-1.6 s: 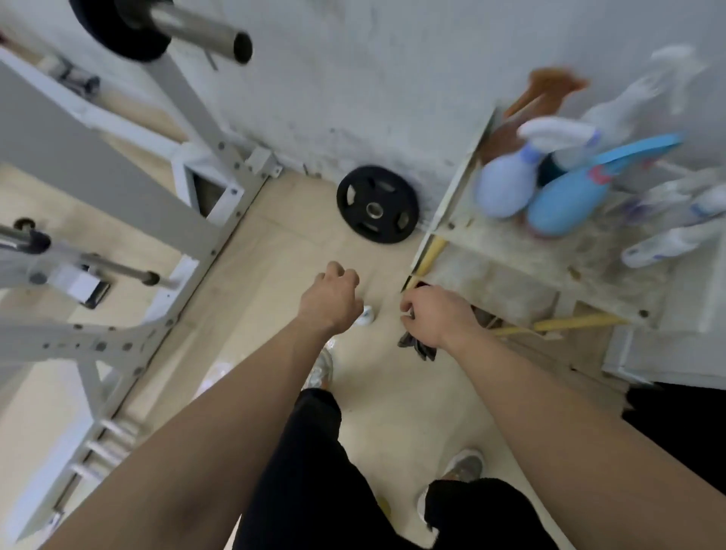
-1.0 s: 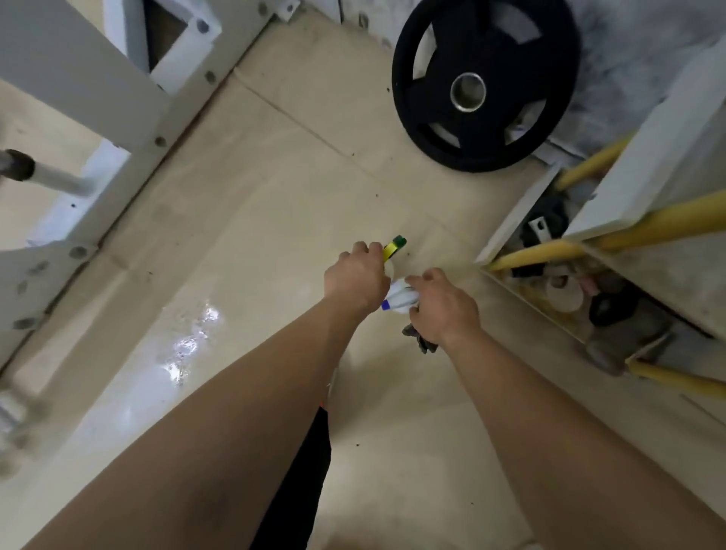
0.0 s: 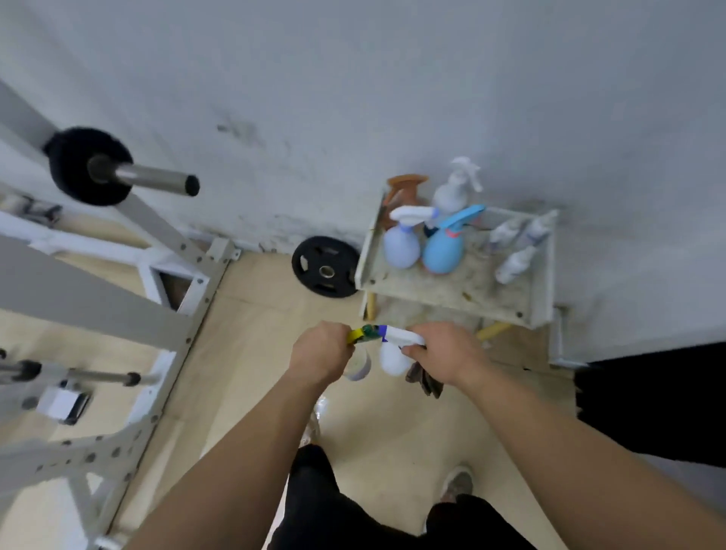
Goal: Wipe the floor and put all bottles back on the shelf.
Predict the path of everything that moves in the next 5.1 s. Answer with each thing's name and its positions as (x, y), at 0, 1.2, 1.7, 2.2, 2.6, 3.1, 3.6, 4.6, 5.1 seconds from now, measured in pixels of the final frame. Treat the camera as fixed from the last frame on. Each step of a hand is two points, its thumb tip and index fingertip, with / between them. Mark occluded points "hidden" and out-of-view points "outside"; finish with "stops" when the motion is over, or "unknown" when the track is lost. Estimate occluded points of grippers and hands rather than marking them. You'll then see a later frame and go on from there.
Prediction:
dark gray cloth: (425, 380) (496, 284) (516, 310) (602, 349) (634, 365) (601, 373) (578, 366) (576, 372) (553, 399)
clear spray bottle with yellow-green trigger: (357, 355) (463, 270) (459, 275) stops
white spray bottle with blue nozzle: (396, 353) (492, 252) (498, 265) stops
left hand: (346, 345)/(344, 348) (469, 247)/(462, 250) (457, 252)/(451, 234) (584, 330)/(582, 327) (619, 328)/(629, 327) (620, 313)/(621, 318) (579, 301)/(578, 310) (572, 361)/(583, 356) (543, 361)/(565, 368)
right hand: (405, 345)/(408, 344) (503, 250)/(504, 249) (522, 274)/(534, 266) (585, 329)/(593, 302) (634, 352)/(629, 334) (641, 358)/(652, 352) (619, 394)/(619, 396) (593, 379)/(591, 372) (584, 383)/(587, 376)

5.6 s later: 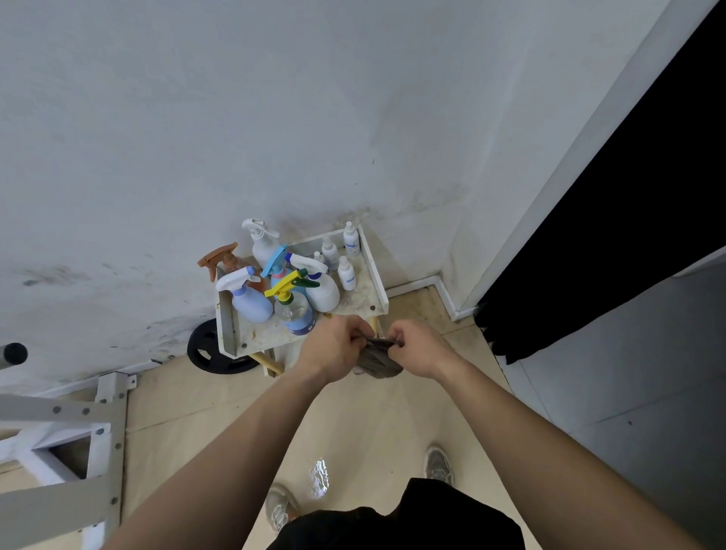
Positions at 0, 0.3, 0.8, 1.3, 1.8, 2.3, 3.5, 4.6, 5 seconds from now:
dark gray cloth: (379, 358) (379, 373) (376, 363) (375, 358) (392, 360) (386, 333) (354, 289) stops
left hand: (356, 339)/(371, 336) (364, 346)/(380, 344) (348, 346)/(362, 345) (349, 348)/(353, 345) (383, 359)/(388, 356) (385, 319)/(378, 312) (357, 325)/(348, 321) (211, 240)/(191, 240) (216, 255)/(208, 267)
right hand: (397, 349)/(389, 349) (409, 350)/(402, 351) (410, 358)/(395, 350) (392, 332)/(391, 322) (386, 318)/(390, 317) (401, 322)/(388, 313) (399, 291)/(392, 297) (248, 219)/(245, 210) (250, 235)/(253, 234)

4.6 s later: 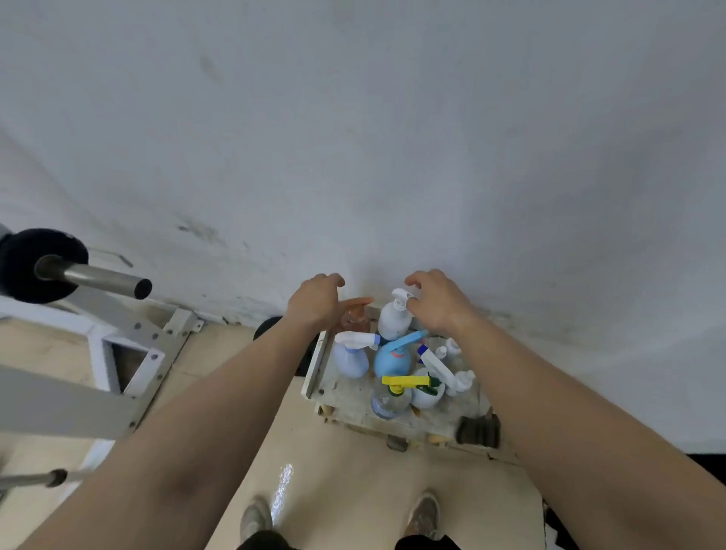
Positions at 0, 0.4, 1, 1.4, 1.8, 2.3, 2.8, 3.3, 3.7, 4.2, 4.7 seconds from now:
left hand: (361, 298)/(340, 282) (351, 302)/(336, 309) (354, 303)/(337, 312) (339, 308)/(341, 312) (340, 299)/(338, 291) (345, 345)/(361, 339) (329, 347)/(333, 339) (337, 342)/(329, 341) (334, 343)/(326, 341) (339, 348)/(332, 338) (345, 334)/(340, 321)
right hand: (409, 298)/(407, 281) (394, 303)/(396, 299) (401, 285)/(402, 286) (401, 291)/(401, 291) (413, 290)/(411, 293) (383, 347)/(369, 322) (359, 348)/(342, 335) (359, 337)/(346, 327) (361, 334)/(351, 320) (364, 337)/(360, 322) (403, 347)/(401, 334)

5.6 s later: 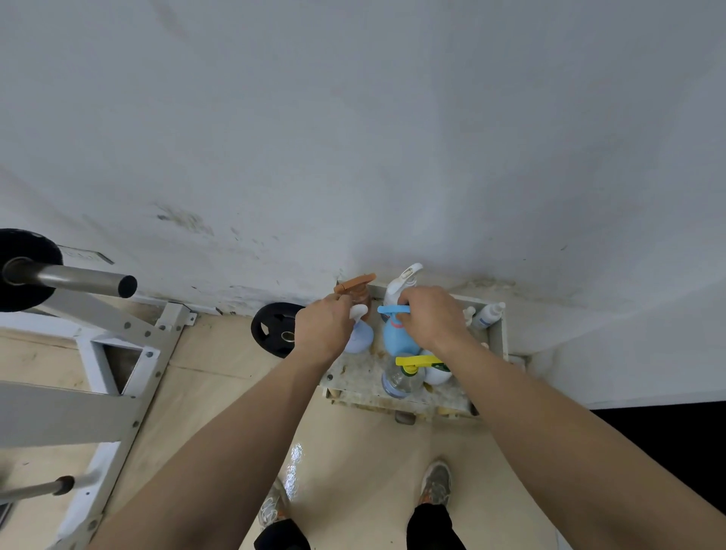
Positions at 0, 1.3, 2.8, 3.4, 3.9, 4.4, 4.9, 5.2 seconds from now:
white spray bottle with blue nozzle: (437, 373) (437, 373) (437, 373) (437, 373) (437, 373) (437, 353) (425, 326) (420, 310)
lavender spray bottle with white trigger: (358, 332) (352, 331) (354, 318) stops
blue spray bottle with pink collar: (399, 335) (383, 341) (392, 336) stops
left hand: (344, 309)/(339, 311) (353, 312)/(343, 315) (350, 288)/(346, 286) (350, 285)/(345, 285) (396, 288)/(396, 282) (396, 310)/(385, 303) (393, 312)/(387, 311) (399, 311)/(393, 306)
right hand: (398, 312)/(404, 312) (384, 317)/(394, 323) (409, 283)/(406, 276) (396, 279)/(399, 271) (446, 315)/(449, 324) (445, 340)/(448, 340) (434, 306)/(431, 305) (430, 292)/(420, 293)

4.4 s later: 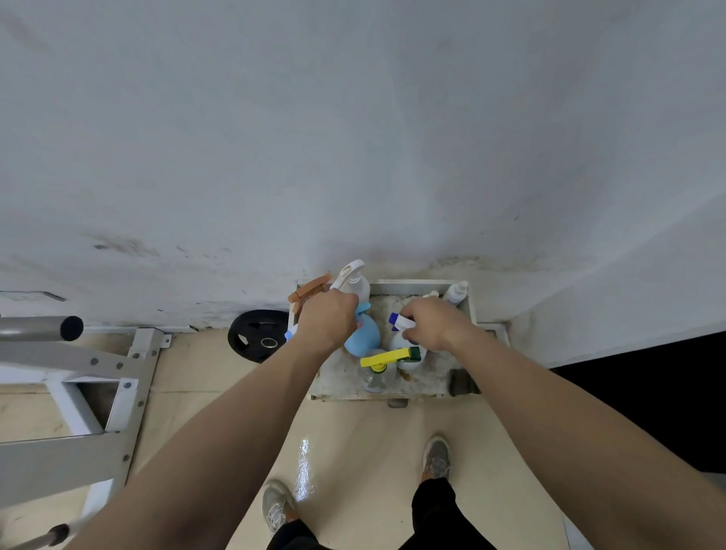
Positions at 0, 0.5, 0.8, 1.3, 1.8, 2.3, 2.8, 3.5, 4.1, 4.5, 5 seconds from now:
clear spray bottle with yellow-green trigger: (379, 373) (379, 373) (379, 373) (379, 373) (379, 373) (376, 372) (390, 360) (394, 338) stops
white spray bottle with blue nozzle: (407, 342) (392, 318) (383, 303) (384, 306) (385, 304) (386, 295) stops
left hand: (356, 309)/(345, 303) (354, 311)/(348, 311) (360, 309)/(354, 304) (361, 317)/(351, 305) (346, 316)/(337, 306) (342, 318)/(334, 320) (339, 320)/(331, 327) (346, 321)/(337, 326) (361, 318)/(348, 311) (349, 317)/(344, 311) (347, 316)/(344, 310)
right hand: (409, 331)/(411, 332) (393, 299)/(390, 298) (388, 285)/(379, 287) (393, 287)/(373, 289) (399, 290)/(383, 265) (378, 368)/(382, 365) (402, 344)/(415, 355) (390, 311)/(401, 323) (402, 323)/(394, 307) (409, 326)/(403, 321) (406, 328)/(396, 314)

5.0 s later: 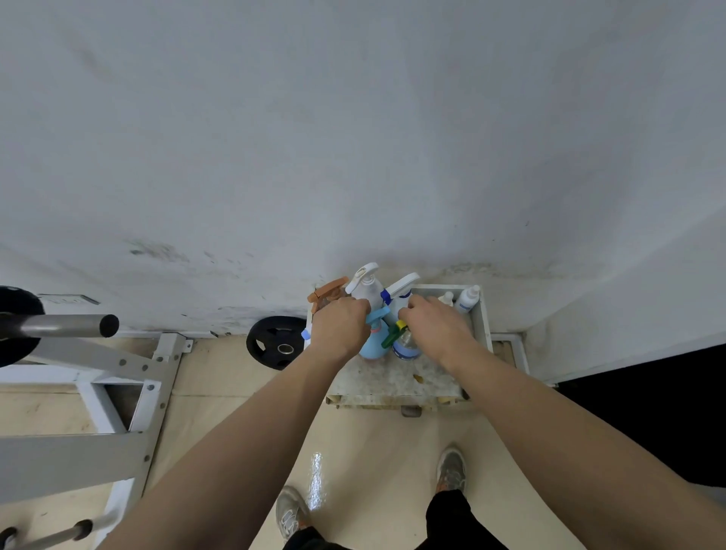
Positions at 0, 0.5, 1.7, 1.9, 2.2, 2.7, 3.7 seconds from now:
blue spray bottle with pink collar: (375, 337) (379, 346) hidden hidden (384, 314) stops
small white bottle: (446, 299) hidden (459, 298) (459, 299) (462, 296) (458, 297) hidden
small white bottle: (449, 345) (449, 345) (449, 345) (449, 345) (449, 345) (448, 342) (464, 316)
left hand: (363, 316)/(360, 310) (387, 308)/(384, 295) (448, 285)/(447, 285) (450, 283)/(451, 281) (452, 290)/(449, 277) (433, 293)/(434, 295) (457, 305)/(456, 304)
right hand: (418, 328)/(409, 315) (439, 318)/(427, 299) (480, 300)/(483, 302) (481, 301)/(483, 303) (492, 310)/(489, 298) (457, 334)/(460, 330) (481, 307)/(479, 309)

